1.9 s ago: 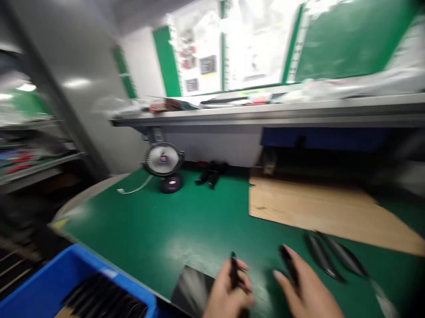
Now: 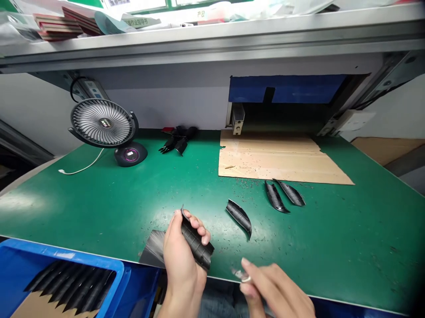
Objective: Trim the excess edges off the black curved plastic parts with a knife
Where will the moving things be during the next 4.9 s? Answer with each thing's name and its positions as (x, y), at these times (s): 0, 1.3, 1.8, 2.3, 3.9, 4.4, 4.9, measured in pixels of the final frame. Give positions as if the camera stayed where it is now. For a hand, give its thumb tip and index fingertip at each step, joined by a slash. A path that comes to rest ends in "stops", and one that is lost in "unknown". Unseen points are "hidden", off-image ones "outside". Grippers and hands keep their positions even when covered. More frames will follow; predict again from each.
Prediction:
craft knife with cream handle: (244, 276) (233, 270) hidden hidden hidden (239, 276) (272, 294)
black curved plastic part: (197, 242) (216, 216) stops
black curved plastic part: (240, 218) (202, 236) (198, 247) (197, 243) (205, 210) stops
black curved plastic part: (275, 197) (275, 197) (275, 197) (275, 197) (203, 242) (197, 260) (204, 250)
left hand: (186, 210)/(190, 217) (189, 198)/(194, 196) (181, 203)/(188, 207) (181, 203)/(186, 206) (179, 214)/(182, 235) (177, 248)/(173, 260) (181, 225)/(180, 242)
right hand: (241, 274)/(241, 256) (241, 282)/(226, 254) unknown

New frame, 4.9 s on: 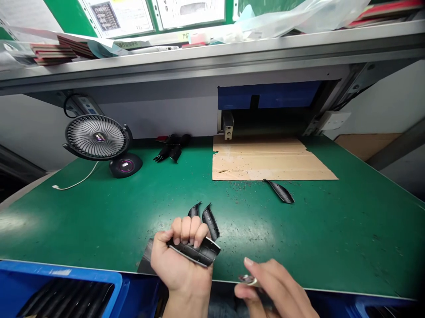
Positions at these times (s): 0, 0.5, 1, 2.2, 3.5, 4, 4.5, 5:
craft knife with cream handle: (250, 281) (257, 263) (262, 246) (231, 260) (272, 247) (310, 221) (310, 236) (310, 236)
black curved plastic part: (211, 222) (211, 222) (211, 222) (211, 222) (211, 222) (211, 222) (187, 283) (157, 265)
black curved plastic part: (196, 252) (213, 251) (235, 232) (257, 214) stops
black curved plastic part: (281, 192) (281, 192) (281, 192) (201, 247) (246, 235) (273, 214) stops
left hand: (174, 230)/(173, 246) (196, 224)/(192, 241) (223, 210)/(223, 213) (162, 218)/(177, 244) (227, 213)/(229, 216) (196, 236)/(211, 223) (169, 272)/(172, 263) (111, 245)/(114, 240)
right hand: (234, 277)/(243, 255) (238, 254)/(235, 244) (262, 235)/(253, 230) (232, 261)/(221, 269) (257, 240)/(253, 235) (301, 226)/(313, 216) unknown

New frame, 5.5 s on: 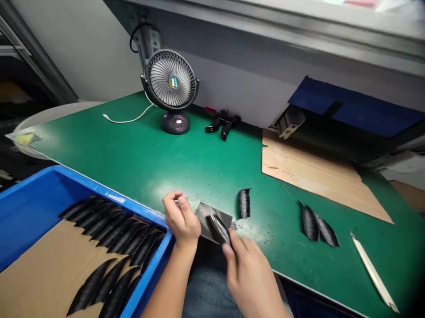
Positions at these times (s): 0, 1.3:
black curved plastic part: (220, 231) (214, 205)
right hand: (227, 237)/(225, 221) (211, 221)/(210, 201)

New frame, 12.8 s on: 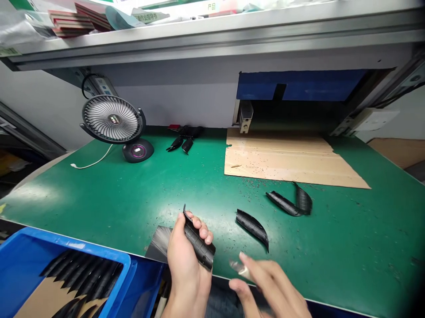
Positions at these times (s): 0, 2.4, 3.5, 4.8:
craft knife with cream handle: hidden hidden (291, 285) (244, 257)
black curved plastic part: (199, 243) (234, 211) stops
black curved plastic part: (253, 228) (195, 242) (221, 210) (221, 210)
black curved plastic part: (284, 203) (284, 203) (249, 250) (207, 248)
left hand: (189, 213)/(192, 217) (185, 211)/(189, 215) (248, 213)/(254, 224) (187, 216)/(182, 242)

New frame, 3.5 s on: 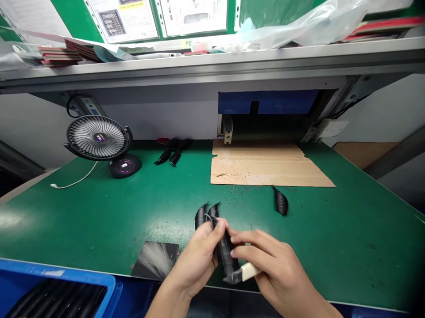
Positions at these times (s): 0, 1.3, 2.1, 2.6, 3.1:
craft knife with cream handle: (247, 272) (220, 259) (219, 266) (220, 267) (243, 263)
black curved plastic part: (226, 252) (187, 252) (189, 252) (189, 252) (215, 249)
left hand: (223, 217)/(229, 227) (170, 226)/(165, 251) (175, 226)/(168, 246) (169, 225)/(167, 253) (201, 220)/(205, 234)
right hand: (253, 257)/(232, 256) (229, 270)/(220, 254) (224, 272)/(214, 257) (225, 273)/(216, 260) (235, 254)/(234, 247)

